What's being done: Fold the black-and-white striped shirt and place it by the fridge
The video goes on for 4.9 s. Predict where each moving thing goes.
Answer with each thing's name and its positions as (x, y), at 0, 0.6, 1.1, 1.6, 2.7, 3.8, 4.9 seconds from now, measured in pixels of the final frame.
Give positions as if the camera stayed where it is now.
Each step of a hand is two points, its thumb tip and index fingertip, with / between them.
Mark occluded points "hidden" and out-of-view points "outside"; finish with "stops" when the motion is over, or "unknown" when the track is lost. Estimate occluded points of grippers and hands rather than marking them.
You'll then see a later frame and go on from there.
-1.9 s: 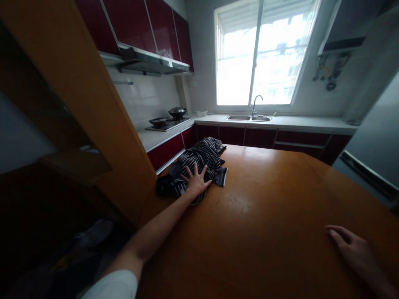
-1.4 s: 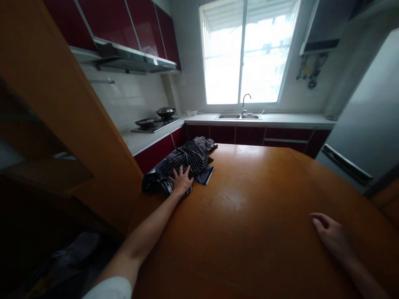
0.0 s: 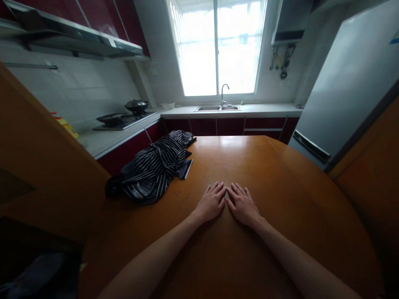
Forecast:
black-and-white striped shirt: (159, 164) (159, 164) (159, 164) (159, 164) (159, 164) (154, 169) (203, 207)
left hand: (225, 198)/(228, 187) (224, 199)/(228, 189) (223, 200)/(228, 191) (220, 201)/(225, 194) (222, 200)/(226, 194) (179, 181)/(179, 175) (230, 202)/(233, 200)
right hand: (227, 199)/(227, 186) (231, 200)/(228, 189) (230, 199)/(228, 189) (233, 204)/(229, 189) (228, 203)/(226, 192) (229, 204)/(227, 193) (244, 186)/(240, 181)

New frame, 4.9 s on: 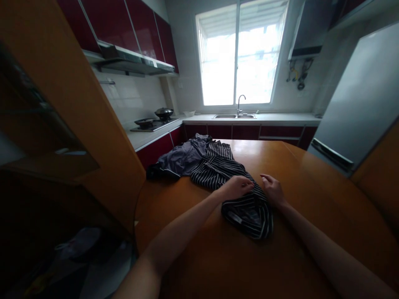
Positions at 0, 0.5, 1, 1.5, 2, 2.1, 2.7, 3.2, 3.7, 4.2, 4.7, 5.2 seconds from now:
black-and-white striped shirt: (229, 184) (237, 188) (253, 194) (250, 187) (251, 193) (252, 192) (254, 194) (257, 195) (249, 193) (248, 194) (250, 191) (251, 192)
left hand: (251, 187)/(253, 187) (229, 176)/(229, 174) (217, 167)/(217, 162) (179, 140)/(174, 137) (220, 177)/(222, 171) (219, 176)/(221, 170) (217, 173)/(220, 173) (217, 173)/(220, 174) (195, 162)/(198, 160) (217, 172)/(222, 171) (221, 175)/(214, 182) (218, 172)/(211, 180)
right hand: (262, 178)/(258, 175) (253, 198)/(250, 198) (273, 190)/(272, 195) (275, 182)/(272, 184) (272, 183)/(270, 182) (267, 182)/(264, 182) (277, 164)/(274, 167) (314, 178)/(311, 174) (296, 184)/(297, 180) (302, 183)/(302, 182) (293, 182)/(290, 179) (289, 188)/(286, 185)

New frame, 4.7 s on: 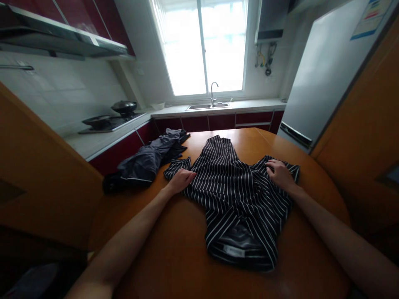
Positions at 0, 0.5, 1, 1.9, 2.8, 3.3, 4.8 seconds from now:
black-and-white striped shirt: (228, 185) (229, 186) (228, 188) (226, 187) (226, 189) (222, 188) (220, 192)
left hand: (196, 174)/(190, 183) (192, 172)/(185, 182) (160, 181)/(154, 193) (210, 232)/(213, 220) (202, 221)/(208, 220) (211, 155)/(213, 156) (192, 156)/(190, 150)
right hand: (267, 168)/(264, 165) (264, 174)/(261, 171) (264, 176)/(261, 171) (270, 168)/(267, 165) (299, 166)/(299, 164) (250, 168)/(248, 165) (233, 159)/(232, 157)

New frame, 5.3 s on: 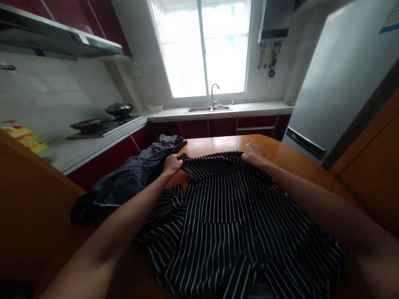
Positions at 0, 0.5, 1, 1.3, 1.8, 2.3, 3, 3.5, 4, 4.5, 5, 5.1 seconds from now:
black-and-white striped shirt: (224, 214) (223, 211) (224, 212) (224, 212) (230, 212) (236, 198) (237, 195) (240, 205) (231, 225) (229, 219) stops
left hand: (180, 161)/(181, 162) (187, 163)/(185, 165) (187, 165)/(190, 155) (189, 171)/(196, 162) (180, 163)/(181, 162) (221, 165)/(219, 155) (166, 251)/(183, 238) (170, 263)/(180, 269) (172, 267)/(178, 259) (207, 230)/(217, 205) (204, 178)/(203, 168) (195, 176)/(192, 168)
right hand: (242, 156)/(244, 154) (240, 156)/(244, 160) (241, 157)/(241, 158) (241, 177)/(239, 169) (267, 150)/(266, 151) (241, 157)/(238, 150) (325, 219)/(311, 210) (315, 264)/(314, 273) (327, 232)/(316, 213) outside/(392, 217) (261, 190)/(259, 179) (263, 188)/(264, 178)

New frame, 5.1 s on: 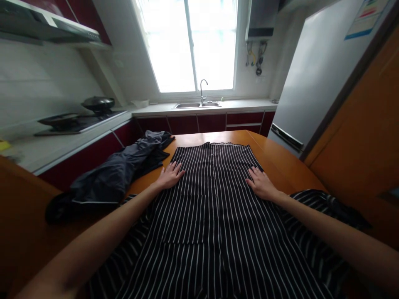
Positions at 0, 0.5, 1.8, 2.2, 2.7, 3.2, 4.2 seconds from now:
black-and-white striped shirt: (214, 208) (214, 208) (216, 203) (218, 204) (219, 204) (218, 203) (218, 201)
left hand: (183, 171)/(180, 164) (202, 146)/(200, 141) (182, 139)/(179, 139) (178, 149)/(176, 143) (211, 159)/(209, 153) (202, 148)/(201, 145) (209, 149)/(205, 147)
right hand: (246, 179)/(248, 170) (233, 156)/(236, 151) (246, 141)/(248, 139) (250, 147)/(252, 146) (225, 158)/(228, 153) (232, 147)/(233, 143) (222, 146)/(225, 145)

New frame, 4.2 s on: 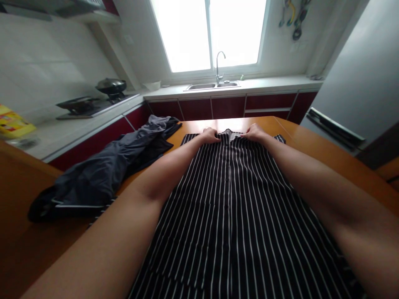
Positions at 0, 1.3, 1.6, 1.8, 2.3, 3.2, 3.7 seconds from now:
left hand: (221, 141)/(217, 138) (192, 136)/(185, 136) (194, 136)/(189, 135) (188, 135)/(185, 132) (182, 139)/(180, 132) (193, 146)/(188, 140) (229, 145)/(227, 137)

